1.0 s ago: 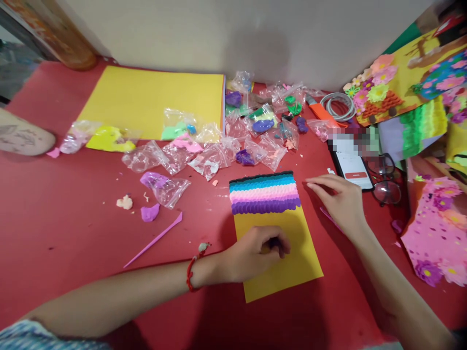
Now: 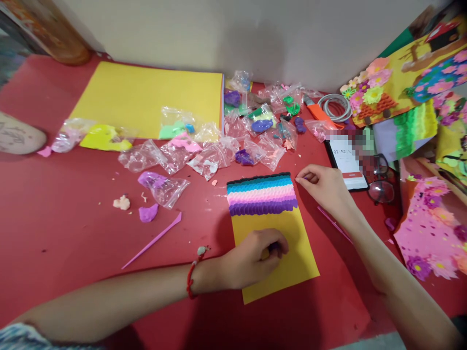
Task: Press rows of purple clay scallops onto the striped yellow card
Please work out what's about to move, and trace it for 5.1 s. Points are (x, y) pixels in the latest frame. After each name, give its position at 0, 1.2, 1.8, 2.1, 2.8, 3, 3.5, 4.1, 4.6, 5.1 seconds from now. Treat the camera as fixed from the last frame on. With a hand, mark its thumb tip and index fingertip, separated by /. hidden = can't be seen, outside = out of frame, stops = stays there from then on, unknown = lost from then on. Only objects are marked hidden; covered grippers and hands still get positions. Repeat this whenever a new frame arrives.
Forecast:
right hand: (300, 179)/(297, 182) (305, 172)/(300, 174) (301, 183)/(290, 183) (303, 183)/(290, 182) (305, 180)/(292, 173) (304, 177)/(298, 178) (309, 200)/(306, 201) (296, 207)/(295, 210) (297, 207)/(289, 205) (300, 209)/(291, 204)

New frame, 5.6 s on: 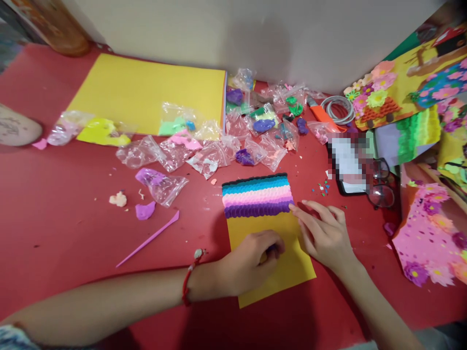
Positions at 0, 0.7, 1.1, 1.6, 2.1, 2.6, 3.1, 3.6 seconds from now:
left hand: (270, 256)/(283, 259) (280, 248)/(289, 232) (297, 254)/(296, 257) (295, 258)/(286, 253) (291, 255)/(285, 252) stops
right hand: (303, 220)/(290, 209) (292, 253)/(285, 246) (293, 252)/(289, 255) (314, 214)/(310, 209) (305, 206)/(303, 207) (301, 207)/(294, 205) (306, 213)/(296, 204) (308, 221)/(294, 205)

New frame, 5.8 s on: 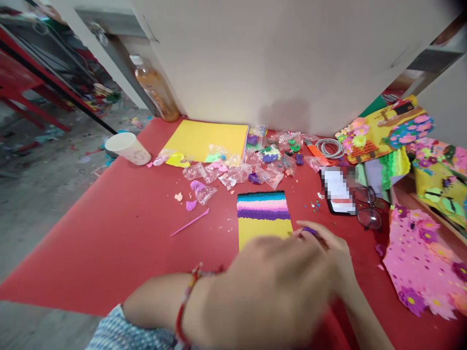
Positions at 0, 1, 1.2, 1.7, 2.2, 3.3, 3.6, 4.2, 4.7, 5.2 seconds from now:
dark purple clay lump: (309, 231) (277, 179) (277, 180) (278, 182) (281, 182) (272, 188) (274, 186) (272, 184) (271, 185) (271, 189)
clear bag with dark purple clay: (255, 177) (263, 182) (263, 182) (264, 184) (261, 186) (262, 188) (261, 187) (261, 189) stops
left hand: (297, 287)/(301, 272) (259, 183)/(260, 180) (260, 181)/(256, 176) (261, 189)/(258, 185) (268, 188)/(266, 191) (268, 188)/(269, 180) (268, 188)/(269, 182) (273, 197)/(270, 187) (274, 197)/(273, 188) (272, 200)/(274, 201)
right hand: (303, 230)/(297, 225) (270, 180)/(269, 177) (269, 181)/(268, 178) (271, 181)/(271, 178) (276, 181)/(278, 176) (271, 183)/(272, 187) (268, 185)/(272, 181) (273, 183)/(280, 177) stops

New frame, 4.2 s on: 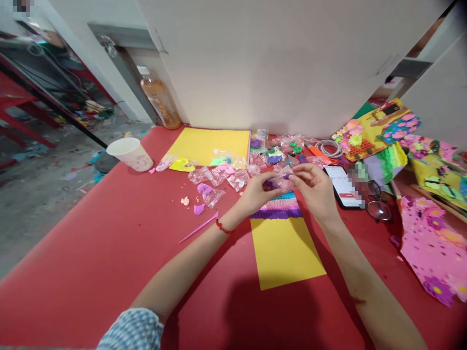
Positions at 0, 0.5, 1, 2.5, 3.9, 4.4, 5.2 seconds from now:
clear bag with dark purple clay: (277, 183) (278, 183) (278, 186) (278, 196) (233, 174) (230, 171) (230, 171)
clear bag with black clay: hidden hidden hidden hidden (353, 160) (320, 195) (310, 223)
left hand: (289, 191)/(284, 182) (289, 192)/(286, 183) (287, 195)/(288, 196) (286, 177)/(287, 194) (243, 167)/(237, 178) (298, 182)/(294, 185) (293, 213)/(289, 219)
right hand: (289, 176)/(294, 170) (290, 176)/(293, 169) (289, 178)/(293, 167) (276, 191)/(270, 172) (340, 162)/(349, 159) (307, 194)/(330, 200) (309, 209)/(319, 209)

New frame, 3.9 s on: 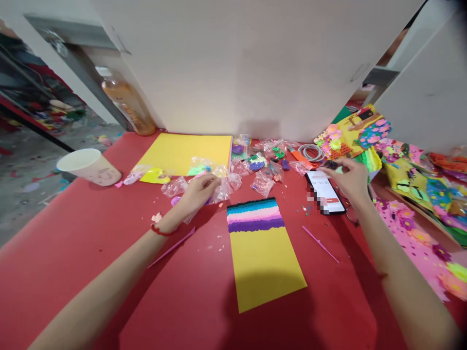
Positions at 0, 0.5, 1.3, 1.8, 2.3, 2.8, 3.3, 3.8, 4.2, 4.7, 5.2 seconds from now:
yellow card with clay stripes: (263, 248) (263, 248) (263, 248) (263, 248) (263, 248) (263, 249) (263, 247) (267, 260) (270, 257) (258, 246) (250, 259)
clear bag with black clay: (332, 166) (297, 210) (283, 246) (273, 243) (262, 246) (310, 274) (311, 276) (320, 269) hidden hidden hidden
left hand: (220, 179)/(214, 190) (273, 198)/(270, 199) (264, 236)/(260, 242) (258, 229)/(260, 233) (257, 233)/(258, 237) (254, 311)/(268, 266) outside/(282, 312) (239, 232)/(242, 215) (242, 233)/(245, 209) (251, 233)/(245, 233) (229, 236)/(223, 242)
right hand: (320, 168)/(329, 166) (283, 208)/(306, 215) (282, 229)/(294, 226) (279, 238)/(283, 238) (270, 243)/(266, 237) (298, 276)/(307, 271) (300, 283)/(301, 274) (309, 284)/(304, 270) (305, 228)/(295, 232) (259, 190)/(243, 187) (274, 228)/(256, 218)

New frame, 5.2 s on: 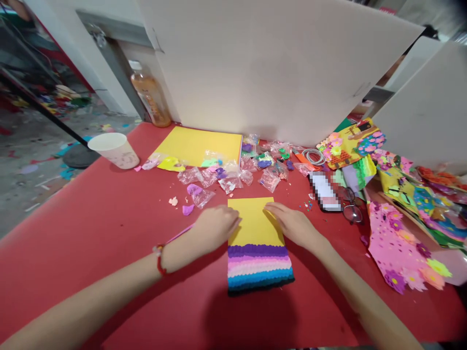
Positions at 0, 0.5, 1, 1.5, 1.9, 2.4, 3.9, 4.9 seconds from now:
yellow card with clay stripes: (257, 242) (266, 248) (265, 244) stops
clear bag with black clay: hidden hidden (259, 186) (259, 182) (259, 186) (258, 190) (249, 176) (262, 180)
left hand: (240, 220)/(233, 227) (267, 234)/(265, 217) (259, 185)/(255, 184) (263, 189)/(262, 193) (256, 188)/(257, 191) (257, 193)/(255, 199) (254, 191)/(250, 205) (247, 171)/(247, 168)
right hand: (279, 218)/(263, 209) (282, 215)/(276, 208) (269, 180)/(268, 184) (259, 191)/(267, 199) (257, 192)/(257, 197) (262, 191)/(260, 198) (263, 188)/(259, 190) (267, 184)/(257, 177)

